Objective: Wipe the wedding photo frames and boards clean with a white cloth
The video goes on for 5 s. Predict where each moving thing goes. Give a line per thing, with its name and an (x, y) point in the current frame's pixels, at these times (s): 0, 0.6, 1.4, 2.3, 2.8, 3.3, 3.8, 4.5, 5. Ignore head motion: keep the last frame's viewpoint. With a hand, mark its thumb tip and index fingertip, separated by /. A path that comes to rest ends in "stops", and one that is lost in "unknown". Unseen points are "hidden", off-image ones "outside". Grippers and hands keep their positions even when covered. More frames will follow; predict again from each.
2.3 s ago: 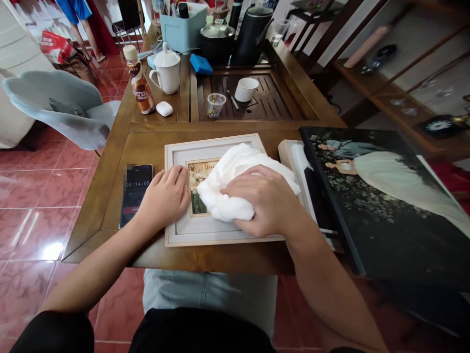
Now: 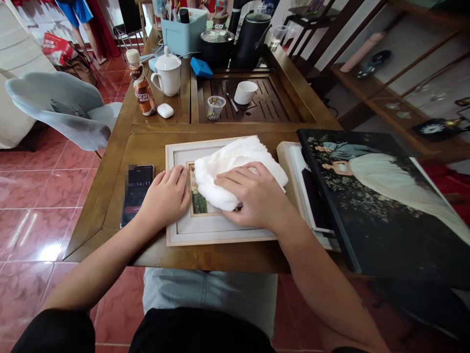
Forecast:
white cloth: (239, 173) (233, 179) (235, 176) (237, 176) (232, 182) (234, 177) (237, 175) (233, 182) (233, 180)
right hand: (222, 203)/(213, 188) (221, 208)/(213, 194) (222, 205)/(215, 191) (222, 205)/(216, 192) (219, 211)/(212, 196) (221, 207)/(214, 193) (222, 206)/(215, 194) (220, 212)/(213, 198) (220, 210)/(214, 197)

